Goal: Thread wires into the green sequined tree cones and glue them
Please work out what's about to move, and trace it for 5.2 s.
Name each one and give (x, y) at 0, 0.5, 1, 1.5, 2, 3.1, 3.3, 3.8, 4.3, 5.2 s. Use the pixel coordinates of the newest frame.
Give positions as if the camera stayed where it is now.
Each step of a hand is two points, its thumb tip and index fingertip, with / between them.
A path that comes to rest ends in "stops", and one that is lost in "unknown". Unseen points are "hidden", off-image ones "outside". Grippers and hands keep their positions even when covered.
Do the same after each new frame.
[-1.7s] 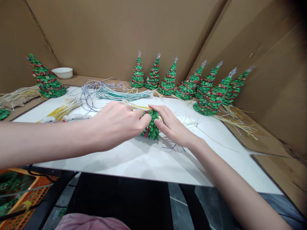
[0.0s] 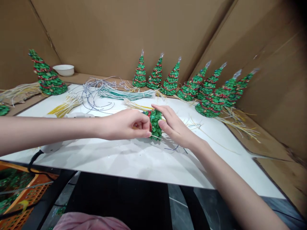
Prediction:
green decorated Christmas tree cone with wires: (153, 125) (142, 126) (142, 126) (142, 126) (142, 126) (136, 125) (135, 125) (135, 126) (134, 125) (132, 125)
wooden-handled awl: (138, 126) (136, 116) (129, 109) (130, 112) (123, 106) (78, 147) (85, 157) (91, 155) (91, 153) (92, 155)
left hand: (151, 135)/(143, 137) (155, 125)/(146, 129) (147, 116)/(137, 120) (151, 119)/(142, 124) (143, 115)/(134, 118) (110, 153)/(100, 162) (112, 161)/(104, 168) (117, 160)/(109, 165) (115, 156)/(107, 163) (115, 157)/(108, 163)
right hand: (157, 122)/(150, 105) (164, 125)/(161, 128) (184, 105)/(186, 109) (157, 122)/(162, 124) (181, 103)/(182, 109) (151, 123)/(148, 110) (151, 122)/(148, 110) (151, 124)/(147, 109) (150, 125)/(148, 113) (151, 128)/(149, 114)

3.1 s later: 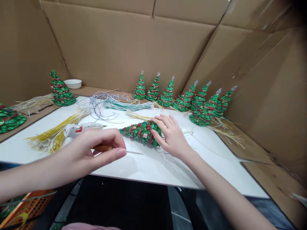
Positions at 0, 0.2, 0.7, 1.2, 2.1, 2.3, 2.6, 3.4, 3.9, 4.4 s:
wooden-handled awl: (104, 148) (106, 156) (109, 155) (108, 154) (107, 157) (107, 157) (106, 156) (104, 153) (110, 149) (117, 140)
left hand: (127, 151)/(118, 160) (127, 159)/(119, 166) (129, 159)/(121, 164) (128, 156)/(120, 163) (126, 158)/(119, 164) (125, 158)/(119, 165) (126, 157)/(119, 164) (121, 152)/(117, 159) (121, 144)/(123, 145) (123, 139)/(127, 137)
right hand: (153, 131)/(150, 121) (153, 131)/(150, 120) (152, 132)/(149, 120) (152, 133)/(150, 123) (153, 135)/(150, 123) (153, 135)/(150, 124) (154, 135)/(150, 124) (150, 135)/(148, 122) (151, 133)/(149, 122) (150, 124)/(148, 120)

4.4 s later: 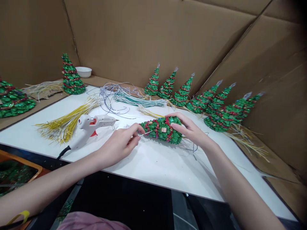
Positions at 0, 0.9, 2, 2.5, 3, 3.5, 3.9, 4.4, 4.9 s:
green decorated Christmas tree cone with wires: (161, 130) (165, 140) (166, 146) (168, 152) (168, 154) (168, 155) (167, 154) (165, 153) (168, 153)
wooden-handled awl: (132, 137) (129, 138) (133, 142) (134, 146) (134, 148) (134, 147) (130, 142) (138, 147) (119, 146)
left hand: (139, 137)/(143, 135) (144, 136)/(146, 135) (141, 141)/(147, 138) (141, 144)/(148, 143) (142, 145)/(149, 145) (142, 145)/(149, 144) (140, 141)/(147, 142) (135, 135)/(144, 131) (139, 135)/(141, 135)
right hand: (170, 123)/(166, 119) (173, 152)/(173, 132) (177, 162)/(182, 129) (178, 171)/(180, 144) (179, 172)/(183, 151) (181, 171)/(184, 155) (180, 172)/(185, 152) (179, 171)/(185, 150) (180, 170)/(189, 149)

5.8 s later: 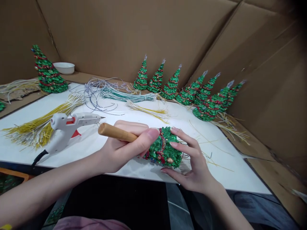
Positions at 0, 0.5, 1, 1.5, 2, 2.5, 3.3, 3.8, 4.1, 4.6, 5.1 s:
green decorated Christmas tree cone with wires: (160, 148) (163, 147) (163, 146) (162, 146) (162, 145) (163, 146) (161, 146) (154, 147) (148, 147) (149, 149) (151, 151)
wooden-handled awl: (124, 135) (138, 141) (138, 140) (135, 135) (127, 136) (133, 134) (127, 132) (104, 134) (95, 134) (107, 139) (104, 145)
left hand: (155, 131)/(139, 160) (162, 133)/(147, 155) (163, 132)/(146, 153) (163, 128)/(145, 152) (162, 128)/(144, 152) (164, 127)/(144, 151) (160, 124)/(140, 150) (134, 126)/(120, 151) (124, 126)/(110, 150) (132, 131)/(117, 153) (130, 137)/(122, 156)
right hand: (164, 166)/(171, 144) (160, 161)/(171, 142) (160, 160)/(171, 140) (159, 159)/(171, 140) (159, 159)/(171, 139) (159, 160)/(175, 139) (159, 161)/(172, 143) (163, 163)/(161, 128) (161, 166)/(157, 131) (162, 170)/(158, 136) (164, 172)/(160, 130)

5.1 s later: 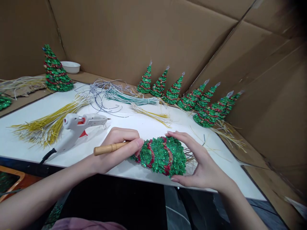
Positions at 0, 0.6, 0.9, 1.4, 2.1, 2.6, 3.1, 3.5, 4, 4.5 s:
green decorated Christmas tree cone with wires: (160, 155) (160, 152) (160, 153) (160, 151) (159, 149) stops
wooden-handled awl: (117, 147) (118, 147) (113, 147) (112, 148) (113, 154) stops
left hand: (142, 140)/(132, 158) (141, 143)/(135, 157) (138, 140)/(125, 162) (137, 141)/(123, 162) (138, 144)/(124, 166) (138, 148)/(125, 168) stops
right hand: (170, 175)/(168, 135) (168, 170)/(171, 138) (169, 172)/(174, 145) (170, 166)/(173, 133) (170, 164)/(178, 129) (168, 170)/(177, 139) (173, 165)/(181, 127) (171, 166)/(174, 129) (171, 170)/(174, 130) (171, 170)/(173, 131)

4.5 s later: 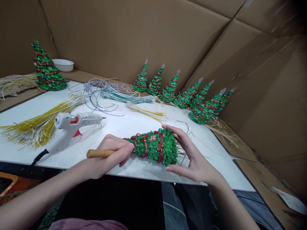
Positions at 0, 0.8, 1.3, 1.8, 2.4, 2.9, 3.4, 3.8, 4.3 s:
wooden-handled awl: (106, 153) (107, 154) (103, 153) (105, 155) (105, 155) (106, 155) (109, 156) (111, 158) (109, 158)
right hand: (166, 166)/(168, 128) (165, 175)/(168, 130) (166, 166)/(173, 127) (167, 167)/(174, 132) (168, 162)/(174, 127) (168, 166)/(175, 132) (167, 165)/(175, 133) (169, 160)/(173, 128) (168, 166)/(171, 132)

